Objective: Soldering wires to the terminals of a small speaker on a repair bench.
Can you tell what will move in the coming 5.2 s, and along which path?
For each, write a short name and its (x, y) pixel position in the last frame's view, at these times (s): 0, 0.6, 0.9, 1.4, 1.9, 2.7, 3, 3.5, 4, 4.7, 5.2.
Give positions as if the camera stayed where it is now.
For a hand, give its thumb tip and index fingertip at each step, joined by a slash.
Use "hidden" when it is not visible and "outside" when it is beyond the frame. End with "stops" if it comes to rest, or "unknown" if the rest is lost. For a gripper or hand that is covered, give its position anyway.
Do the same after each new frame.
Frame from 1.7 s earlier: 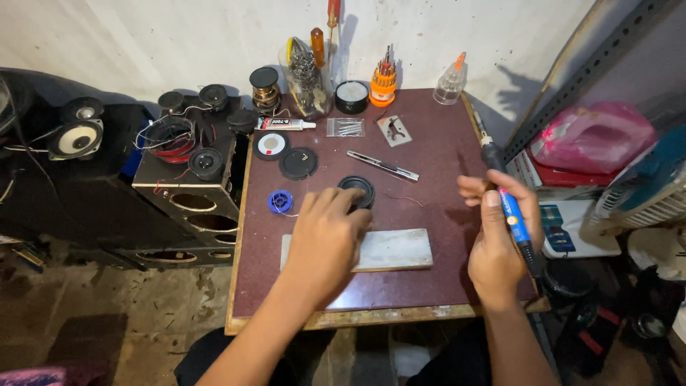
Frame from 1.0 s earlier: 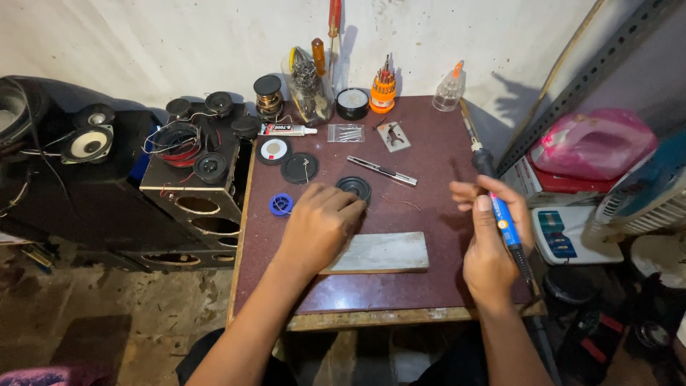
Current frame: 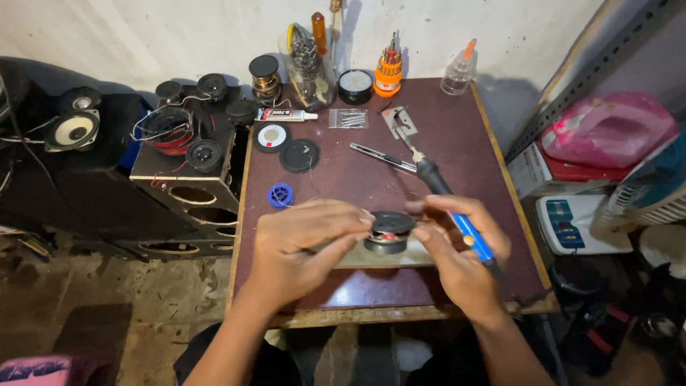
blue-handled soldering iron: (445, 195) (441, 200) (438, 197) (421, 191) (406, 199) (429, 190) (455, 186) (471, 186) (500, 188) (479, 201) (476, 192)
small black speaker with red terminals: (388, 232) (388, 242) (385, 231) (374, 213) (362, 217) stops
left hand: (367, 236)/(373, 232) (358, 239)/(365, 241) (357, 232)/(365, 228) (356, 217)/(361, 214) (342, 215)/(348, 210) (352, 225)/(358, 221) (357, 228)/(363, 223) (362, 235)/(366, 234) (354, 225)/(355, 223) (360, 228)/(360, 224) (361, 227)/(365, 226)
right hand: (415, 223)/(428, 198) (421, 233)/(431, 212) (416, 223)/(424, 206) (398, 202)/(398, 186) (387, 215)/(383, 200) (424, 199)/(412, 180) (455, 194)/(447, 166) (472, 199)/(470, 169) (507, 188)/(500, 176) (489, 199)/(477, 190) (493, 174)/(468, 182)

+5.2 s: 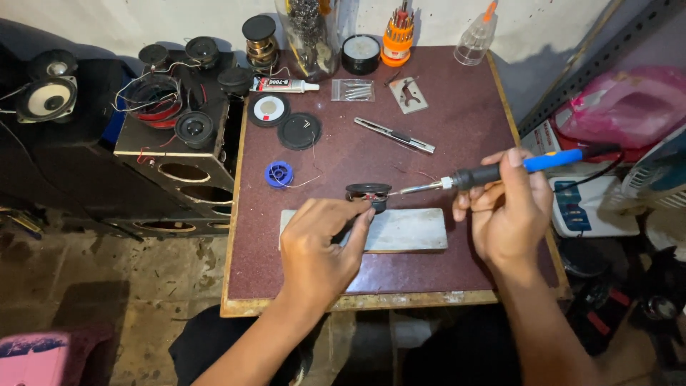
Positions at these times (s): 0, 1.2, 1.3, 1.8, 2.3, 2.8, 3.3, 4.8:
blue-handled soldering iron: (495, 173) (486, 176) (486, 175) (484, 175) (483, 175) (482, 175) (484, 176) (481, 187)
right hand: (516, 153)/(486, 162) (501, 158)/(476, 165) (501, 158)/(476, 165) (498, 159)/(473, 166) (496, 160)/(473, 167) (495, 158)/(472, 165) (499, 160)/(473, 167) (481, 170)/(465, 180)

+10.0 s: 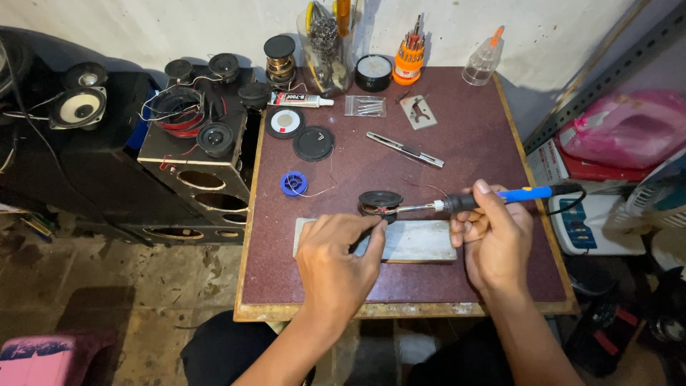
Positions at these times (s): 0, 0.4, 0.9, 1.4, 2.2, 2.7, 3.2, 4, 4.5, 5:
blue-handled soldering iron: (482, 199) (482, 200) (486, 199) (483, 200) (482, 199) (500, 188) (432, 188) (439, 189) (518, 187) (507, 196)
left hand: (382, 224)/(379, 220) (382, 224)/(380, 222) (382, 224)/(379, 221) (382, 223)/(380, 220) (378, 225)/(381, 225) (364, 216)/(365, 215) (373, 210)/(367, 204) (373, 209)/(368, 207) (378, 225)/(379, 218) (383, 224)/(382, 218)
right hand: (480, 184)/(467, 196) (479, 185)/(468, 195) (484, 184)/(468, 197) (481, 184)/(470, 195) (479, 184)/(465, 192) (512, 179)/(484, 169) (402, 208)/(401, 174) (412, 200)/(407, 173) (529, 183)/(495, 169) (520, 190)/(485, 185)

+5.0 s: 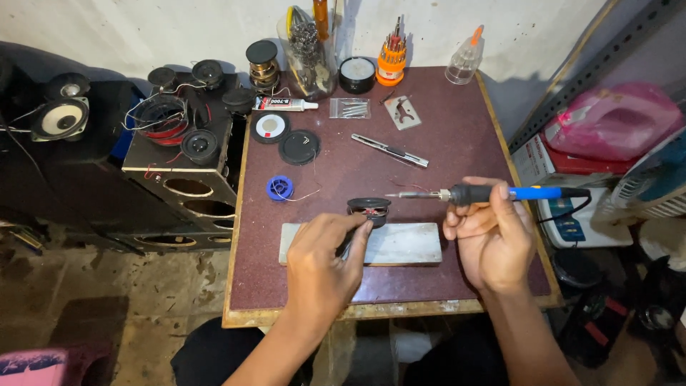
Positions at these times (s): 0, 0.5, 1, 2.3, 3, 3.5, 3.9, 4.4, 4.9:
blue-handled soldering iron: (488, 194) (476, 199) (501, 194) (444, 229) (443, 228) (447, 228) stops
left hand: (367, 226)/(366, 220) (369, 223)/(370, 223) (378, 242)/(384, 233) (391, 252)/(395, 247) (385, 248)/(387, 243) stops
right hand: (500, 188)/(467, 183) (472, 188)/(451, 190) (503, 197)/(490, 176) (410, 239)/(421, 213) (408, 244)/(420, 215) (408, 243)/(419, 204) (409, 244)/(419, 203) (408, 243)/(421, 205) (413, 234)/(424, 202)

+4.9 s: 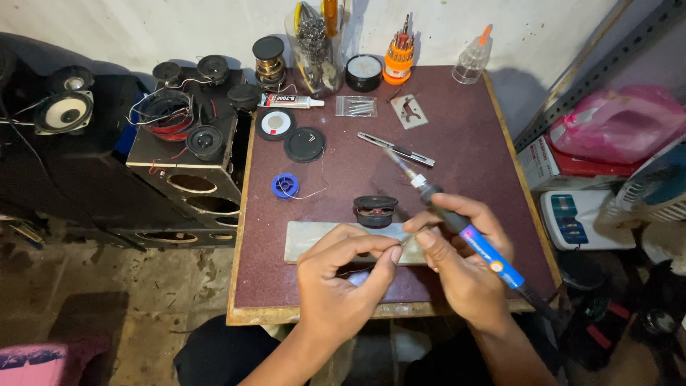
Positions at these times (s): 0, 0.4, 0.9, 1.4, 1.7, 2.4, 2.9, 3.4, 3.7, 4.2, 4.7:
blue-handled soldering iron: (458, 223) (454, 230) (454, 234) (512, 197) (512, 195) (499, 198) (489, 202) (485, 208) (485, 208) (481, 209) (479, 210)
left hand: (396, 248)/(398, 245) (396, 248)/(398, 245) (395, 248)/(398, 244) (369, 230)/(369, 226) (374, 224)/(375, 222) stops
right hand: (422, 234)/(433, 202) (412, 243)/(429, 209) (409, 248)/(425, 213) (499, 204)/(500, 167) (515, 190)/(489, 172) (498, 193)/(471, 182) (479, 192)/(460, 190) (472, 202)/(455, 197) (470, 202)/(458, 198) (465, 202)/(454, 199) (465, 202)/(454, 199)

